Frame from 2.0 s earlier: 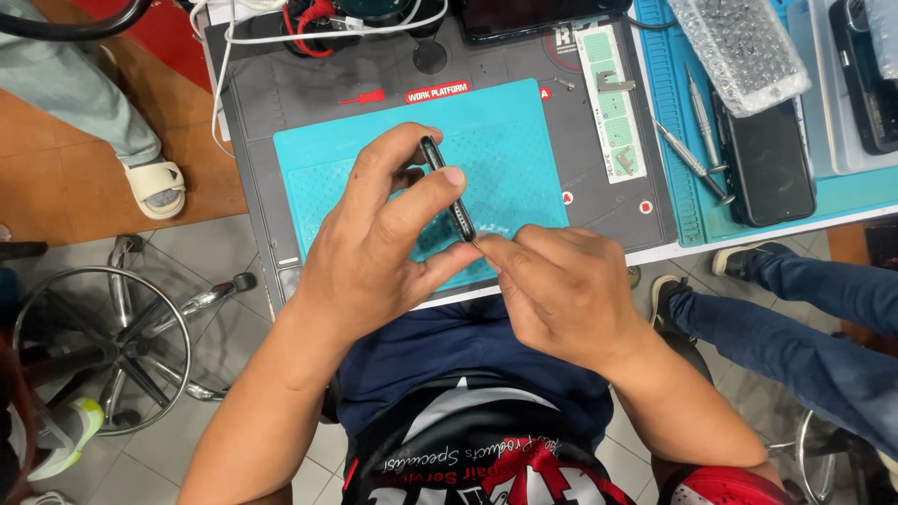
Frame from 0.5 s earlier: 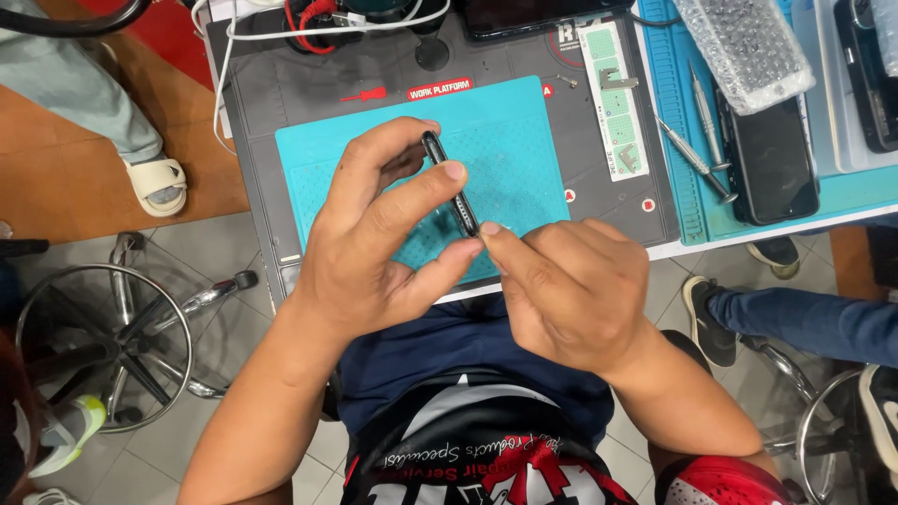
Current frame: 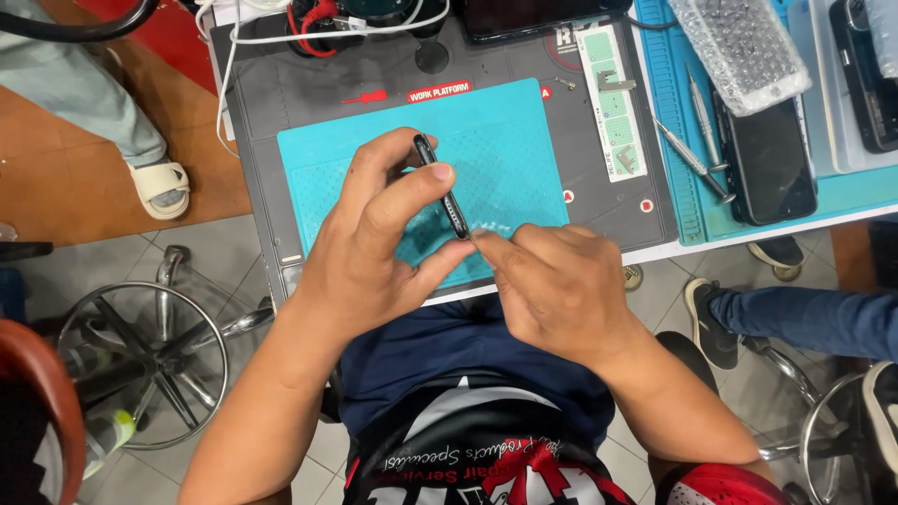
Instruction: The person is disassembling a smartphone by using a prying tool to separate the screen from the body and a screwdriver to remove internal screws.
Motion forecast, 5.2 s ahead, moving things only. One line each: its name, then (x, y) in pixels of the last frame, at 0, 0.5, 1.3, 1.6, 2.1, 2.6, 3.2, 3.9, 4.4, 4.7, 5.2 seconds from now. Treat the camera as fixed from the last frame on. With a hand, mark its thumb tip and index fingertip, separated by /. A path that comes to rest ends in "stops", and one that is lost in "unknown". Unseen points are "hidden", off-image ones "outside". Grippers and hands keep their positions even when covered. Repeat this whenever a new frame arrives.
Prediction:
black smartphone: (442, 187) (438, 190) (451, 186) (447, 187) (445, 189) (428, 169) (449, 228) (448, 208) (453, 213) (450, 214) (438, 201)
flat metal prying tool: hidden hidden hidden hidden hidden (468, 219) (479, 230) (492, 245) (480, 245) (477, 244) (471, 242)
left hand: (477, 237)/(440, 173) (479, 239)/(436, 177) (474, 238)/(451, 177) (473, 239)/(445, 178) (485, 246)/(445, 180) (391, 186)/(400, 154) (483, 256)/(432, 224) (482, 231)/(431, 213) (472, 231)/(429, 212) (467, 231)/(423, 213) (457, 243)/(423, 201)
right hand: (504, 247)/(481, 237) (507, 257)/(480, 242) (516, 251)/(486, 231) (507, 246)/(486, 240) (503, 256)/(494, 257) (489, 228)/(474, 223) (466, 264)/(456, 250) (508, 263)/(501, 247) (499, 253)/(492, 244) (497, 245)/(485, 240) (491, 253)/(482, 245)

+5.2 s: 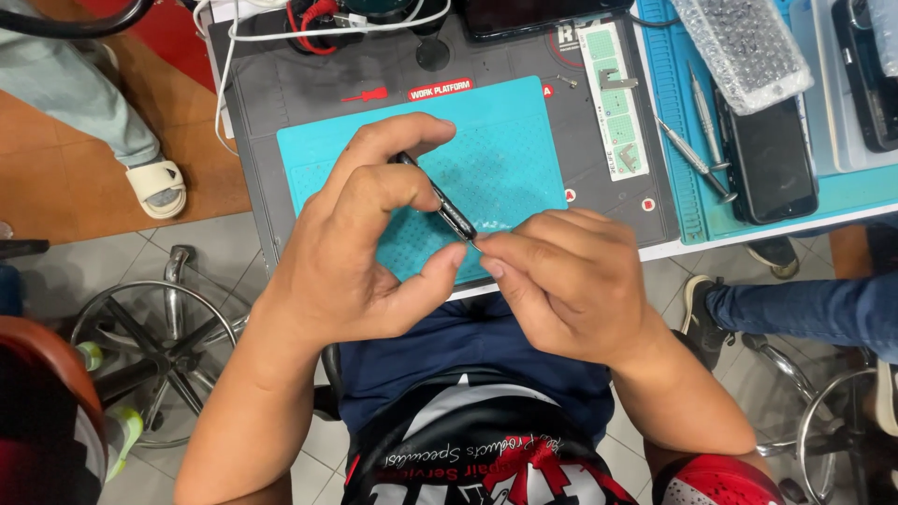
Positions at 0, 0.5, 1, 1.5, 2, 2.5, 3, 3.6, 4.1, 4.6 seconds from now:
black smartphone: (441, 202) (435, 204) (439, 204) (431, 201) (465, 204) (492, 224) (459, 228) stops
flat metal prying tool: (473, 243) hidden hidden hidden (561, 149) (561, 149) hidden hidden hidden hidden
left hand: (460, 244)/(426, 202) (471, 244)/(418, 202) (464, 241)/(420, 209) (475, 249)/(406, 200) (487, 251)/(445, 157) (475, 272)/(513, 169) (416, 278)/(413, 188) stops
right hand: (493, 254)/(484, 246) (490, 252)/(476, 252) (487, 257)/(481, 251) (559, 204)/(531, 173) (546, 242)/(556, 172) (517, 261)/(527, 183) (525, 262)/(509, 185) (523, 266)/(511, 188) (517, 273)/(496, 188) (518, 270)/(495, 190)

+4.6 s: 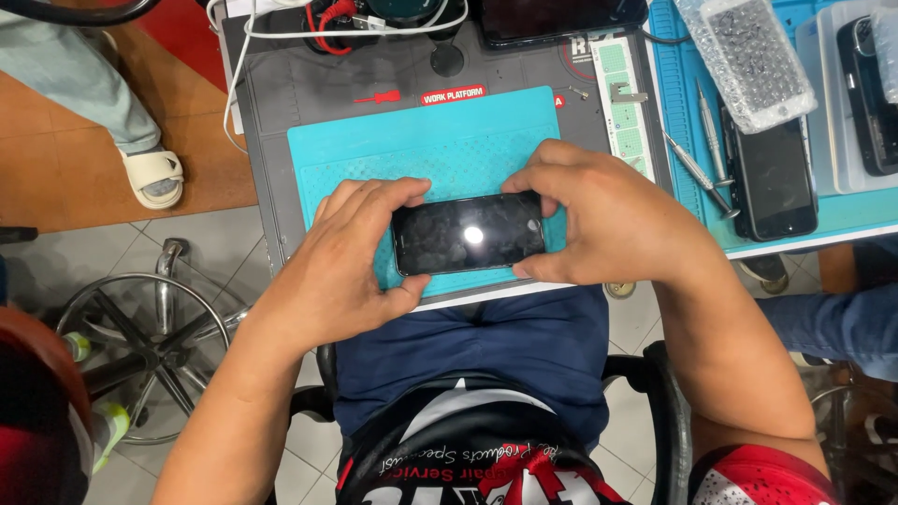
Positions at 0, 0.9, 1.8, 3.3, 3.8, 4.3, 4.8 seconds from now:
left hand: (425, 285)/(426, 193) (424, 284)/(428, 194) (421, 284)/(428, 194) (423, 284)/(425, 190) (422, 286)/(422, 186) (422, 283)/(408, 165) (403, 211)/(417, 177)
right hand: (525, 278)/(505, 197) (527, 275)/(505, 194) (526, 274)/(506, 196) (519, 247)/(504, 195) (521, 234)/(504, 196) (533, 206)/(540, 170) (535, 201)/(553, 160)

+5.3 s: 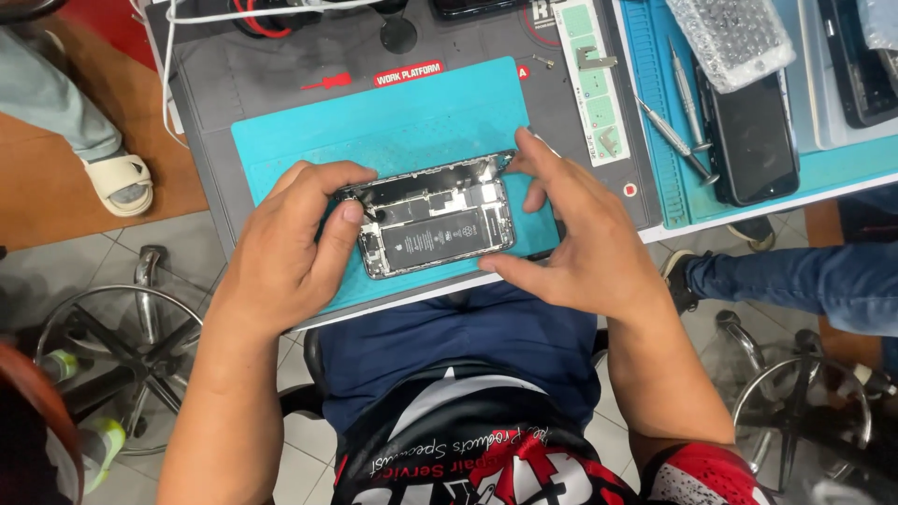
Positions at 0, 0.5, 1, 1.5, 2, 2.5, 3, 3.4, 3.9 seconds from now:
black smartphone: (435, 220) (435, 218) (436, 218) (437, 217) (432, 223) (421, 228) (407, 226) stops
precision screwdriver with black grip and silver cap: (678, 142) (665, 125) (658, 125) (673, 116) (734, 116) (569, 208) (444, 199) (444, 201) (437, 207)
right hand: (486, 261)/(524, 137) (701, 119)/(700, 117) (677, 118)/(687, 115) (674, 135)/(685, 145) (735, 129)/(738, 128) (557, 223)/(573, 184) (456, 206)/(484, 182) (455, 207)/(478, 184) (448, 214)/(463, 192)

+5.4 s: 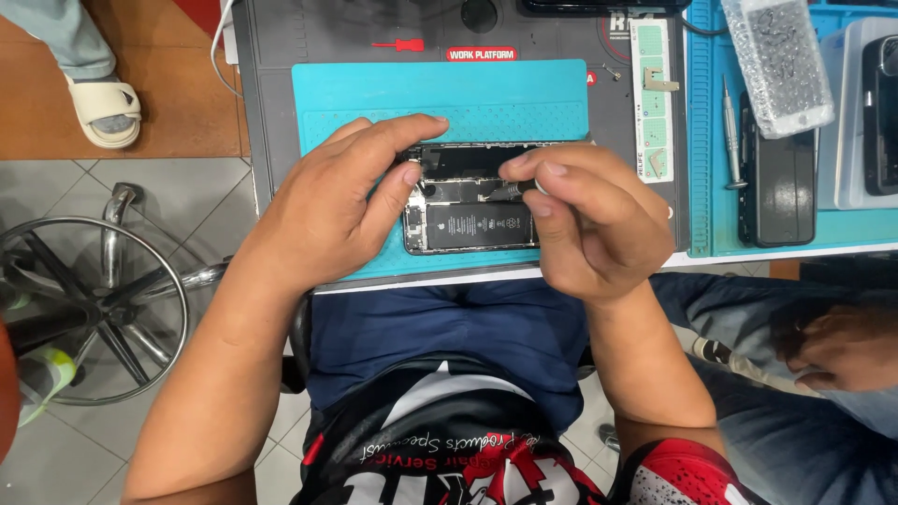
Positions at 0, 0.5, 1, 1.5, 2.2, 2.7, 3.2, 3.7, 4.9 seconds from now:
precision screwdriver with black grip and silver cap: (516, 189) (514, 191) (514, 194) (514, 191) (526, 191) (539, 190) (546, 183) (539, 188) (550, 176)
left hand: (414, 173)/(436, 123) (414, 173)/(435, 126) (414, 173)/(435, 128) (408, 175)/(438, 135) (399, 179)/(437, 181) (407, 178)/(438, 172) (425, 190)/(438, 171) (428, 196)/(427, 189) (428, 193)/(424, 195)
right hand: (541, 192)/(544, 175) (533, 200)/(541, 185) (512, 196)/(546, 187) (546, 192)/(546, 187) (563, 198)/(567, 192) (528, 196)/(586, 195) (565, 190)/(606, 174) (564, 198)/(626, 180) (565, 182)/(602, 168)

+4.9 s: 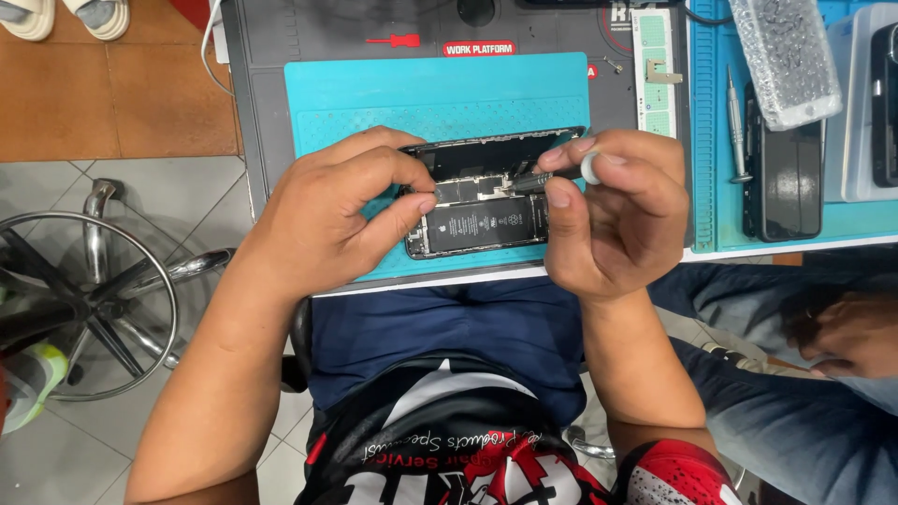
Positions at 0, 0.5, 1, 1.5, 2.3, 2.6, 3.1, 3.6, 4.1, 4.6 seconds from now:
precision screwdriver with black grip and silver cap: (550, 177) (543, 187) (551, 181) (542, 183) (544, 180) (551, 175) (561, 174) (564, 177) (530, 198) (516, 195)
right hand: (565, 183)/(604, 169) (516, 198)/(571, 182) (525, 191)/(574, 164) (564, 180)/(579, 151) (558, 191)/(586, 164) (569, 182)/(603, 154) (579, 180)/(632, 144) (583, 182)/(630, 148) (558, 204)/(620, 173) (542, 201)/(597, 170)

